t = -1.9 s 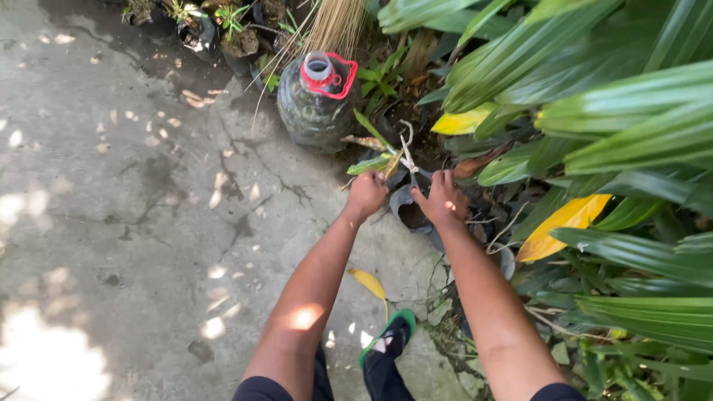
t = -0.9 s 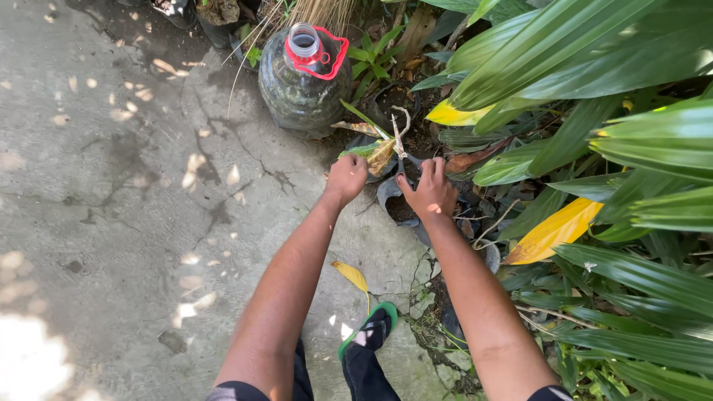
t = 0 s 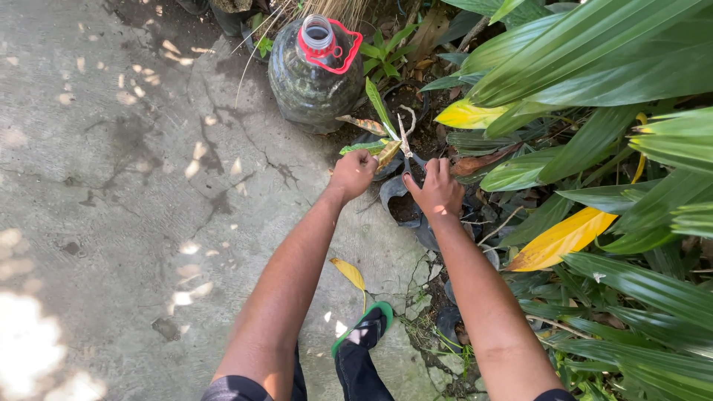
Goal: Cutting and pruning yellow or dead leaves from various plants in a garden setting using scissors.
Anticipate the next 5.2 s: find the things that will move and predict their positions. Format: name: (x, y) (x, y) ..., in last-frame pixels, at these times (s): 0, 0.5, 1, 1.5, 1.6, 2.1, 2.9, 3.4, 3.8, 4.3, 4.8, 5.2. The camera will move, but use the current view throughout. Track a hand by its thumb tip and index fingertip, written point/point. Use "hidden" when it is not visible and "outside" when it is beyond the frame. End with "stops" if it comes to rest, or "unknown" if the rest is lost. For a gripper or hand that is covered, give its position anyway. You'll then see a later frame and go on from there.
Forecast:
black-handled scissors: (408, 155) (417, 178) (443, 210) (457, 211) (458, 211) (449, 192) (428, 182) (420, 173) (415, 169) (422, 173) (422, 187) (424, 209)
withered yellow-brown leaves: (387, 154) (363, 151) (366, 150) (380, 159) (383, 161) (396, 171) (393, 177) (389, 179) (387, 178) (387, 173) (366, 176) (360, 229)
left hand: (376, 158)/(370, 169) (355, 159)/(354, 171) (380, 175)/(362, 175) (430, 164)/(420, 158) (420, 166)/(419, 163) (387, 165)/(384, 159) (386, 174)/(382, 165) (383, 177)/(380, 171) (383, 179)/(380, 172) (382, 177)/(378, 168) (370, 192)/(362, 187) (356, 237)/(354, 236)
right hand: (405, 176)/(430, 170) (411, 197)/(435, 190) (437, 221)/(454, 213) (453, 220)/(467, 219) (454, 218)/(471, 217) (448, 202)/(465, 214) (423, 183)/(438, 198) (415, 170)/(431, 187) (410, 166)/(425, 183) (415, 170)/(430, 186) (420, 191)/(432, 205) (421, 214)/(427, 232)

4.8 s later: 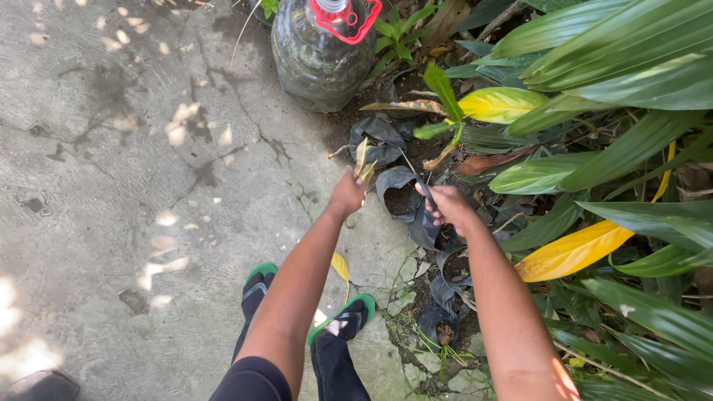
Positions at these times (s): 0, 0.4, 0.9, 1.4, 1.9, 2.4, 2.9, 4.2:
black-handled scissors: (421, 184) (420, 207) (429, 211) (443, 216) (429, 207) (421, 165) (434, 168) (434, 184)
withered yellow-brown leaves: (363, 165) (349, 220) (309, 247) (321, 231) stops
left hand: (365, 182)/(356, 176) (344, 228)/(342, 226) (350, 235)/(344, 232) (452, 152)/(434, 136) (368, 151)/(369, 151) (393, 172)/(400, 176) (413, 207)/(406, 203) (391, 159)/(399, 134)
right hand: (418, 188)/(429, 204) (416, 213)/(420, 231) (427, 214)/(427, 232) (440, 219)/(433, 232) (429, 217)/(425, 228) (409, 167)/(415, 169) (420, 169)/(427, 168) (439, 190)/(443, 209)

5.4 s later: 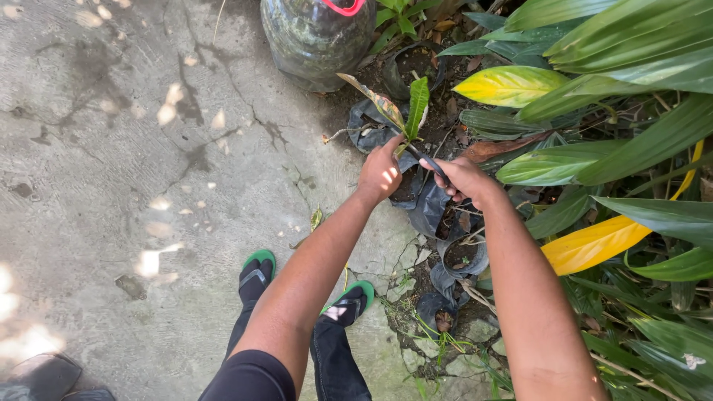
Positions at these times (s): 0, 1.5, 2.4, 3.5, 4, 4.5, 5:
black-handled scissors: (424, 160) (427, 206) (419, 171) (419, 152) (427, 143) (422, 158) (393, 254)
long dried speckled leaf: (375, 100) (375, 100) (411, 85) (390, 112) (390, 123) (381, 126) (342, 206)
left hand: (392, 158)/(401, 134) (387, 145)/(379, 106) (404, 117)/(405, 86) (384, 132)/(378, 132) (385, 142)/(384, 141) (370, 146)/(367, 146) (341, 233)/(335, 210)
right hand: (424, 162)/(443, 183) (425, 209)/(440, 228) (411, 175)/(419, 202) (415, 149)/(416, 177) (422, 138)/(422, 168) (415, 153)/(417, 179) (390, 248)/(385, 267)

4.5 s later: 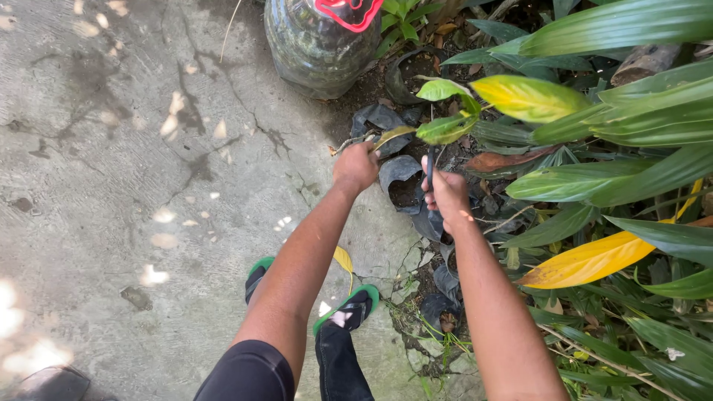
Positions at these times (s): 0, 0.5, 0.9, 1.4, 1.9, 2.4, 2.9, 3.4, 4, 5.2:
black-handled scissors: (431, 166) (401, 259) (405, 280) (456, 257) (505, 228) (536, 218) (535, 208) (558, 198) (549, 200) (392, 270)
long dried speckled leaf: (391, 136) (348, 211) (341, 246) (355, 233) stops
reddish-brown dead leaf: (495, 162) (495, 162) (495, 162) (495, 162) (513, 152) (509, 149) (505, 147) (485, 153) (460, 161) (329, 242)
left hand: (377, 153)/(374, 153) (347, 238)/(340, 215) (340, 265)/(329, 255) (455, 204)/(455, 179) (501, 198)/(510, 149) (502, 178)/(501, 153) (503, 154)/(501, 147) (494, 167)/(501, 151) (459, 162)/(460, 157) (328, 263)/(313, 243)
right hand: (424, 161)/(426, 187) (398, 253)/(393, 272) (403, 273)/(397, 288) (458, 254)/(446, 258) (504, 223)/(487, 234) (534, 218)/(524, 233) (538, 208)/(522, 222) (584, 198)/(541, 212) (579, 198)/(544, 203) (383, 281)/(391, 303)

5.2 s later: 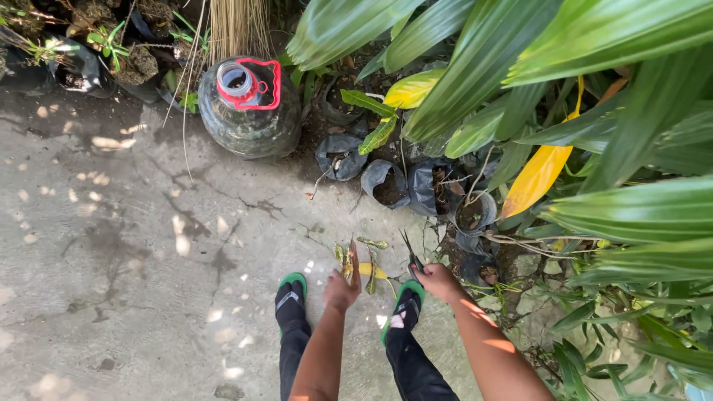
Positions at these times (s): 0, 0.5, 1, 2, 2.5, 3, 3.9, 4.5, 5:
black-handled scissors: (413, 257) (464, 278) (529, 283) hidden hidden (529, 139) (457, 255) (476, 272) (438, 314)
long orange-yellow leaf: (536, 178) (536, 178) (527, 173) (511, 162) (495, 171) (481, 187) (409, 293) (379, 307) (379, 307)
left hand: (361, 280)/(341, 271) (409, 252)/(404, 247) (534, 196)/(512, 179) (469, 169)/(468, 159) (466, 184)/(464, 176) (452, 198)/(452, 196) (397, 303)/(396, 298) (388, 331)/(381, 334) (392, 332)/(394, 323)
right hand: (410, 270)/(427, 284) (462, 268)/(452, 279) (545, 273)/(526, 272) (537, 176)/(542, 172) (548, 132)/(565, 112) (531, 152)/(549, 114) (460, 256)/(461, 269) (474, 273)/(471, 282) (433, 313)/(428, 316)

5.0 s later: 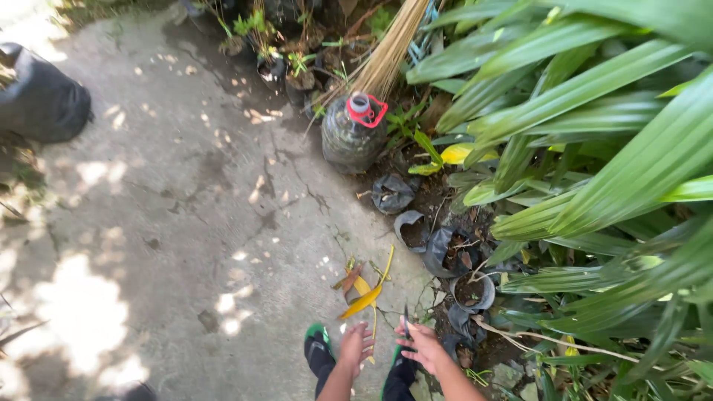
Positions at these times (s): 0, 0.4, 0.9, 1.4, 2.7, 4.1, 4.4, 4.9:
black-handled scissors: (407, 326) (355, 320) (297, 321) (250, 211) hidden hidden outside outside
left hand: (364, 322)/(368, 322) (341, 317)/(353, 322) (270, 333)/(287, 324) (206, 240)/(227, 238) outside outside outside outside
right hand: (403, 321)/(398, 326) (358, 328)/(354, 336) (294, 335)/(287, 340) (244, 216)/(246, 228) outside outside outside outside

